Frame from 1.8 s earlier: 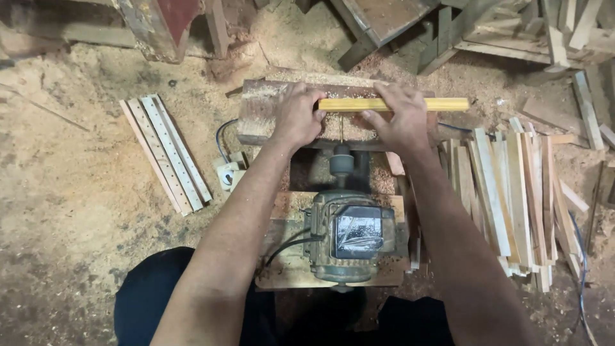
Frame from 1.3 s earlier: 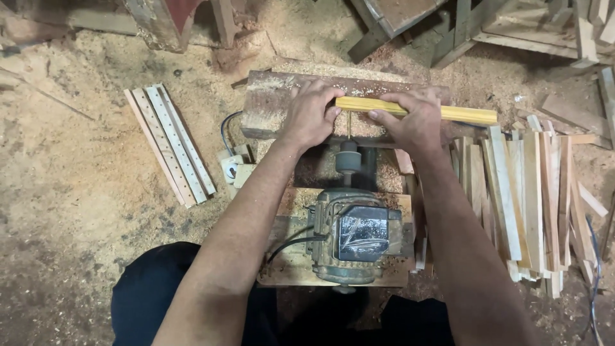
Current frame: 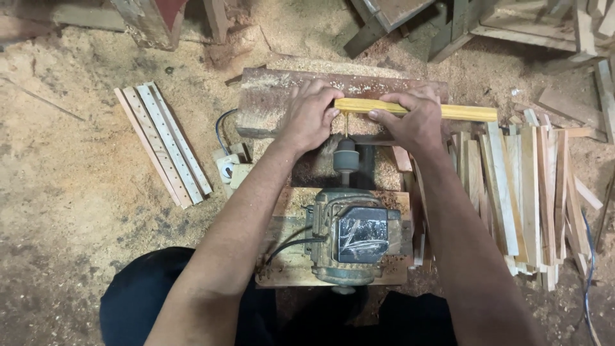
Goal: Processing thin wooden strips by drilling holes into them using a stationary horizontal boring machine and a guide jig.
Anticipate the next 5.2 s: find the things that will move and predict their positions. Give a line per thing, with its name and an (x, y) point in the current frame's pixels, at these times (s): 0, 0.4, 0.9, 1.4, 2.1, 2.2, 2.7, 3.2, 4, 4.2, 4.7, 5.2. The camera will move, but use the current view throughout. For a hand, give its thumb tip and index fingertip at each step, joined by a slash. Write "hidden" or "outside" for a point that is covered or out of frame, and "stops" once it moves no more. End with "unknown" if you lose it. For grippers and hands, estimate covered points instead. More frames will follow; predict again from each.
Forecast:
yellow wooden strip: (415, 110) (405, 107) (403, 109) (389, 105) (388, 109) (387, 106) (377, 103) (375, 107) (364, 102) (363, 103) (361, 106) (349, 101)
left hand: (341, 112)/(343, 100) (337, 110)/(333, 100) (336, 114)/(332, 102) (333, 109)/(331, 97) (332, 113)/(328, 103) (331, 109)/(327, 101) (336, 108)/(331, 97) (334, 112)/(331, 101) (338, 108)/(332, 97) (336, 109)/(331, 97) (335, 111)/(329, 100) (334, 108)/(329, 95)

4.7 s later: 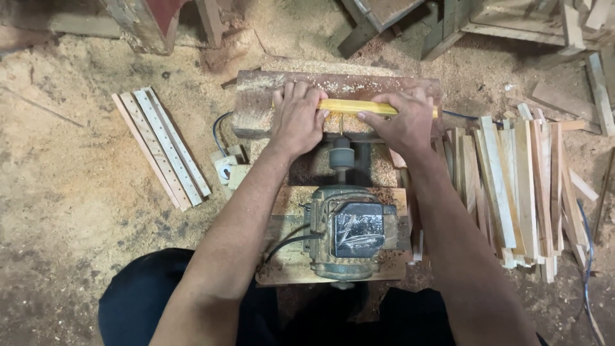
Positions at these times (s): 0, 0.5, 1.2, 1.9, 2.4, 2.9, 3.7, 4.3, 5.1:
yellow wooden strip: (355, 107) (342, 103) (341, 103) (328, 102) (324, 100) (313, 101) (300, 99) (298, 102) (285, 98)

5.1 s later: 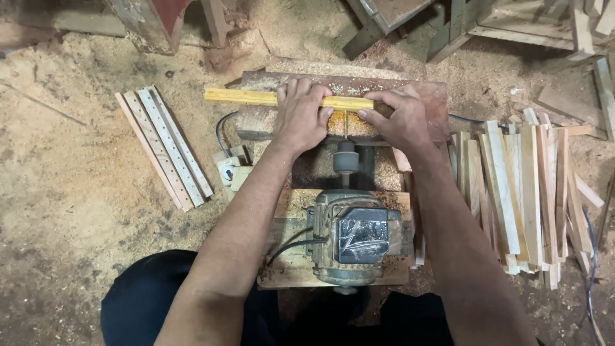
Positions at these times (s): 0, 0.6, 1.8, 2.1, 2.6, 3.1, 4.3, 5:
yellow wooden strip: (289, 99) (282, 99) (286, 97) (353, 100) (410, 110) (416, 108) (405, 108) (393, 105)
left hand: (333, 111)/(329, 98) (326, 109)/(323, 97) (320, 110)/(314, 91) (308, 108)/(309, 100) (334, 112)/(337, 101) (337, 111)/(339, 100) (332, 112)/(330, 107) (321, 105)/(322, 103)
right hand: (363, 115)/(369, 98) (361, 114)/(363, 95) (386, 108)/(386, 108) (369, 110)/(379, 81) (360, 113)/(370, 99) (365, 114)/(379, 104) (362, 114)/(378, 101) (367, 109)/(382, 99)

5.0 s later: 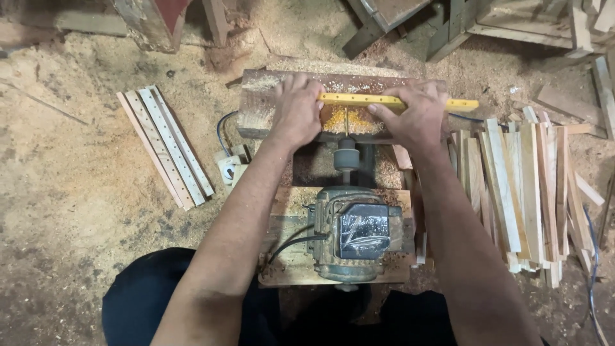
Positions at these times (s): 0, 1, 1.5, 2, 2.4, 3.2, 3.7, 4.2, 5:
yellow wooden strip: (394, 102) (387, 103) (378, 105) (376, 103) (363, 103) (353, 100) (347, 103) (344, 101) (330, 104)
left hand: (322, 103)/(323, 101) (329, 106)/(326, 103) (335, 111)/(329, 104) (333, 108)/(328, 102) (336, 110)/(330, 104) (327, 105)/(323, 100) (336, 110)/(329, 104) (331, 105)/(327, 103) (336, 113)/(329, 107)

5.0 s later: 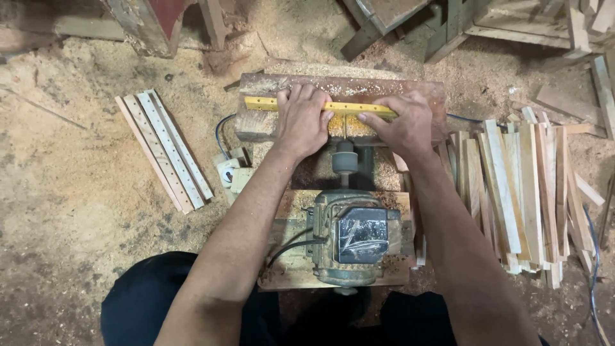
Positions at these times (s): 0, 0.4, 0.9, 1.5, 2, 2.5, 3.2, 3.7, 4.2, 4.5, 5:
yellow wooden strip: (328, 107) (316, 103) (311, 103) (302, 101) (300, 104) (289, 101) (284, 101) (273, 100) (272, 103) (275, 98) (226, 141)
left hand: (333, 116)/(327, 109) (336, 113)/(333, 102) (333, 113)/(327, 106) (334, 113)/(329, 104) (333, 114)/(326, 108) (334, 113)/(328, 103) (328, 106)/(324, 105) (330, 111)/(325, 104) (330, 115)/(323, 109) (324, 107)/(315, 96) (224, 146)/(219, 149)
right hand: (366, 118)/(375, 107) (359, 115)/(366, 102) (358, 115)/(364, 106) (361, 114)/(365, 103) (358, 116)/(363, 107) (356, 113)/(360, 104) (357, 113)/(364, 99) (354, 114)/(356, 105) (354, 118)/(357, 109) (351, 115)/(352, 102) (257, 141)/(254, 139)

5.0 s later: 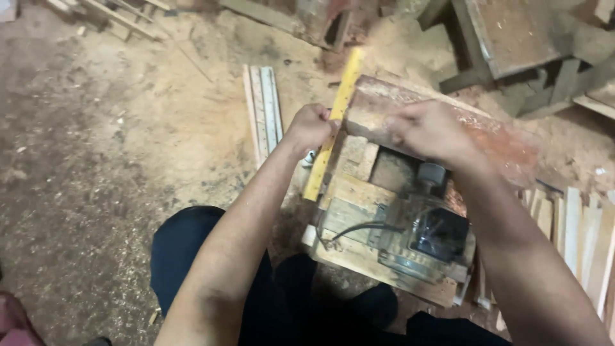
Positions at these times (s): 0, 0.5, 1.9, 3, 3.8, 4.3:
yellow wooden strip: (333, 124) (270, 111) (258, 116) stops
white wooden strip: (572, 245) (572, 245) (572, 245) (566, 248) (588, 198) (488, 139)
left hand: (339, 126)/(333, 127) (275, 112)/(267, 112) (487, 152)/(493, 127) (587, 314)/(581, 293) (520, 199)/(531, 185) (422, 127)/(425, 116)
right hand: (387, 125)/(383, 123) (276, 146)/(275, 143) (467, 152)/(471, 128) (567, 294)/(574, 298) (592, 202)/(580, 212) (492, 138)/(479, 150)

